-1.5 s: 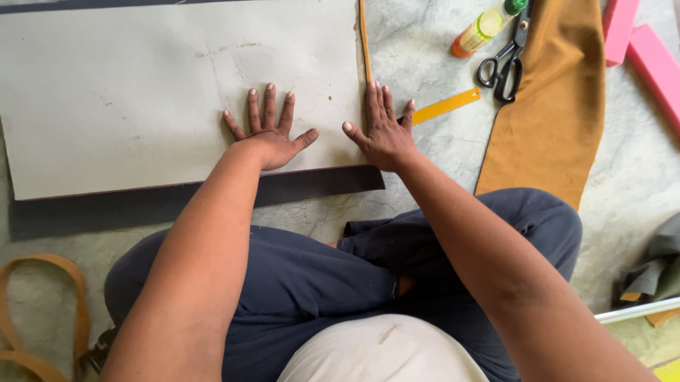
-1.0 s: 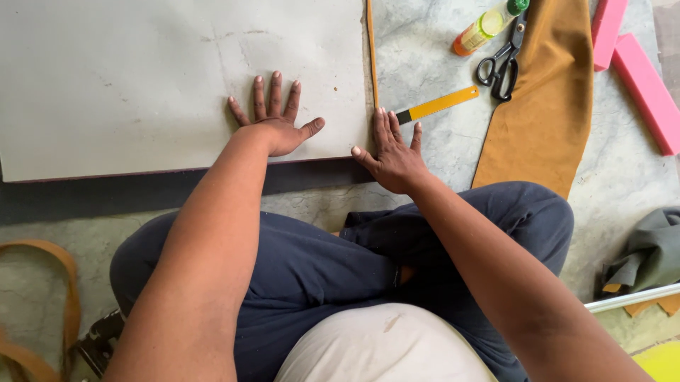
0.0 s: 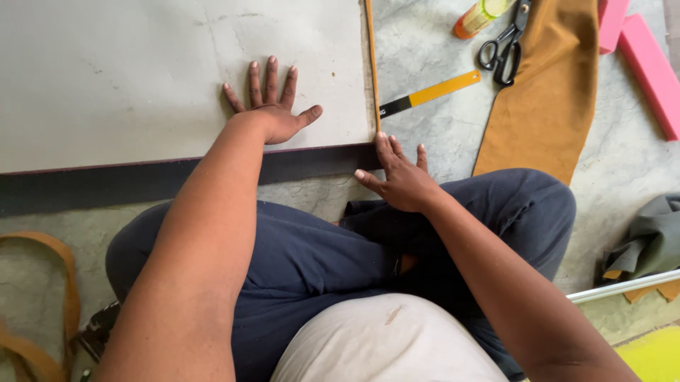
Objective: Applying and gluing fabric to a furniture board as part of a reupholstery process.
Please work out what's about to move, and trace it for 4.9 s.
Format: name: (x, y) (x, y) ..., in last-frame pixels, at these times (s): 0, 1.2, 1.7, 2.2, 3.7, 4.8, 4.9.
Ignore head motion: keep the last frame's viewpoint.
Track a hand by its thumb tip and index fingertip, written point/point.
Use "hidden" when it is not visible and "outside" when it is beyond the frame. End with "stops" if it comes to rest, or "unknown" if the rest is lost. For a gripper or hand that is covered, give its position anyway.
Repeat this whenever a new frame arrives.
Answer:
white board backed with dark fabric: (186, 76) (241, 106) (277, 45) (308, 26) (309, 30) (231, 48) (224, 40)
left hand: (322, 113)/(293, 69) (35, 121)/(34, 140) (170, 133)/(179, 156) (161, 93)/(139, 76) (171, 96)/(155, 80) (185, 174)/(178, 170) (186, 171)/(177, 166)
right hand: (358, 175)/(382, 135) (390, 143)/(398, 133) outside (343, 152)/(346, 151) (328, 151)/(347, 130) (337, 112)/(347, 87) (335, 112)/(346, 85)

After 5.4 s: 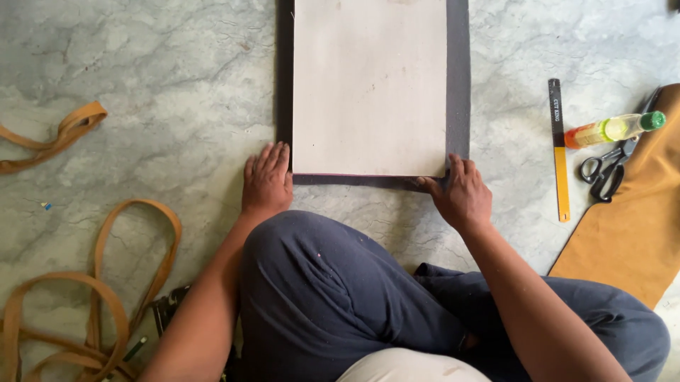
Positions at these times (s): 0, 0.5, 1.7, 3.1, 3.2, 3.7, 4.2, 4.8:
white board backed with dark fabric: (371, 85) (373, 85) (372, 85) (379, 104) (377, 104) (377, 102) (380, 103) (372, 96)
left hand: (289, 174)/(284, 146) (287, 178)/(291, 153) (281, 182)/(291, 141) (373, 180)/(384, 157) (377, 178)/(388, 157) (387, 176)/(411, 154) (385, 180)/(407, 160) (399, 177)/(427, 166)
right hand: (420, 181)/(454, 155) (434, 173)/(454, 161) (431, 169)/(454, 164) (394, 177)/(389, 183) (392, 177)/(387, 183) (389, 185)/(386, 196) (412, 185)/(404, 188) (414, 181)/(406, 194)

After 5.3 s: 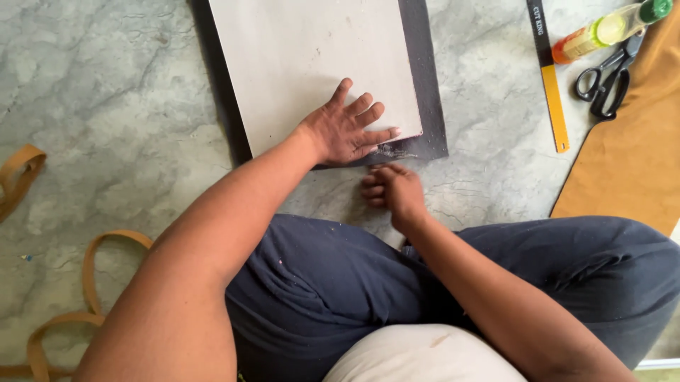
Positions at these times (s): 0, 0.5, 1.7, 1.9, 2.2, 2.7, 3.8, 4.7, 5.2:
white board backed with dark fabric: (319, 68) (322, 73) (355, 57) (363, 61) (365, 62) (377, 65) (362, 46) (362, 52) (369, 60)
left hand: (372, 148)/(394, 128) (371, 155)/(397, 131) (451, 126)/(470, 97) (453, 131)/(471, 95) (415, 154)/(442, 104) (395, 166)/(431, 114) (400, 169)/(427, 123) (394, 167)/(421, 129) (397, 164)/(422, 125)
right hand: (376, 169)/(371, 169) (327, 159)/(323, 163) (390, 162)/(390, 175) (383, 165)/(385, 181) (385, 168)/(385, 180) (387, 167)/(382, 181) (403, 150)/(400, 164) (400, 164)/(405, 184) (404, 159)/(400, 170)

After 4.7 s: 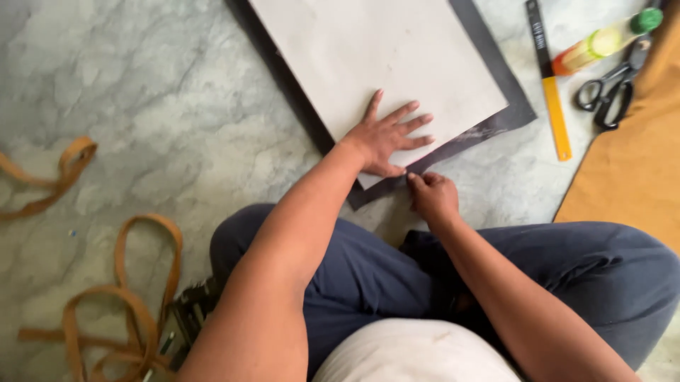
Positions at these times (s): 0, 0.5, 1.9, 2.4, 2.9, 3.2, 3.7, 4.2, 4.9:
white board backed with dark fabric: (374, 68) (380, 76) (377, 74) (379, 72) (381, 80) (387, 89) (392, 91) stops
left hand: (401, 176)/(430, 141) (404, 173)/(430, 137) (408, 165)/(430, 136) (407, 164)/(430, 135) (410, 164)/(431, 135) (411, 162)/(429, 135) (384, 180)/(433, 135) stops
right hand: (409, 173)/(414, 193) (413, 169)/(409, 180) (438, 147)/(431, 161) (444, 151)/(439, 166) (437, 155)/(429, 165) (389, 178)/(389, 189) (370, 183)/(375, 196) (372, 189)/(377, 205) (356, 183)/(361, 202)

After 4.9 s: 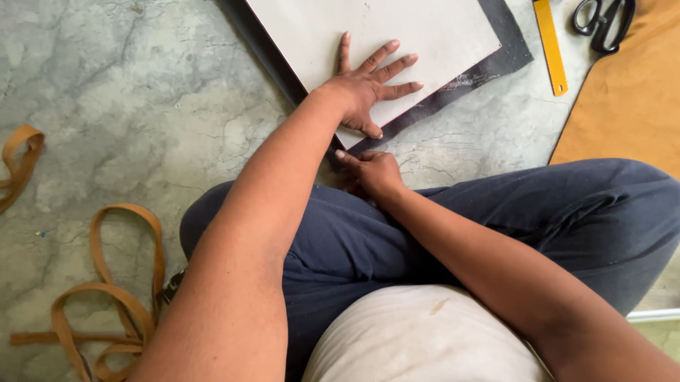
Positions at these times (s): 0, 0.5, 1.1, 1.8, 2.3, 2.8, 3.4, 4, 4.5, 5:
white board backed with dark fabric: (370, 45) (372, 43) (370, 41) (369, 40) (367, 25) (366, 12) (355, 24) stops
glue bottle with green cap: outside outside outside outside outside outside outside outside (513, 51) (515, 31)
left hand: (374, 144)/(421, 89) (373, 142)/(422, 87) (373, 144)/(419, 86) (372, 146)/(418, 84) (374, 145)/(417, 84) (379, 143)/(420, 84) (398, 97)/(415, 62) (391, 94)/(411, 52) (402, 96)/(404, 36) (402, 95)/(406, 36)
right hand: (342, 153)/(349, 172) (342, 167)/(348, 183) (337, 160)/(346, 179) (348, 161)/(355, 178) (422, 105)/(423, 122) (436, 104)/(439, 117) outside outside (518, 76)/(534, 31) (477, 61)/(506, 25)

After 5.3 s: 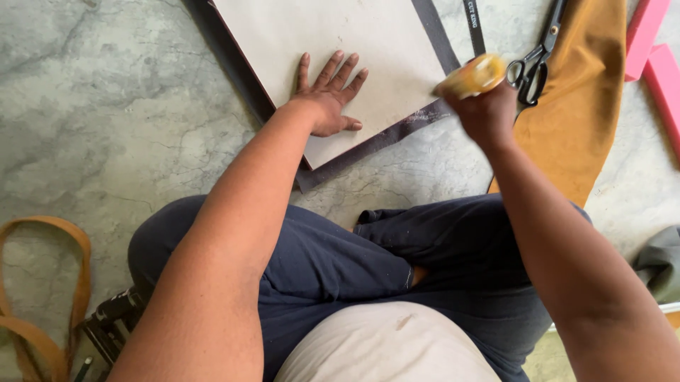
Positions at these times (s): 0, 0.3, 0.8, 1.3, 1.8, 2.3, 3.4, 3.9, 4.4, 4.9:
glue bottle with green cap: (472, 79) (482, 74) (453, 96) (452, 93) (416, 125) (375, 152) (381, 144) (329, 176) (318, 179) (334, 172)
left hand: (361, 123)/(365, 70) (361, 123)/(367, 69) (362, 122)/(368, 69) (358, 119)/(368, 70) (360, 118)/(370, 68) (353, 113)/(369, 68) stops
right hand: (434, 94)/(451, 79) (441, 91)/(457, 79) (428, 105)/(447, 89) (427, 101)/(446, 88) (400, 126)/(414, 111) (362, 151)/(379, 131) (355, 156)/(368, 141) (321, 174)/(336, 153) (317, 174)/(336, 146) (322, 170)/(337, 149)

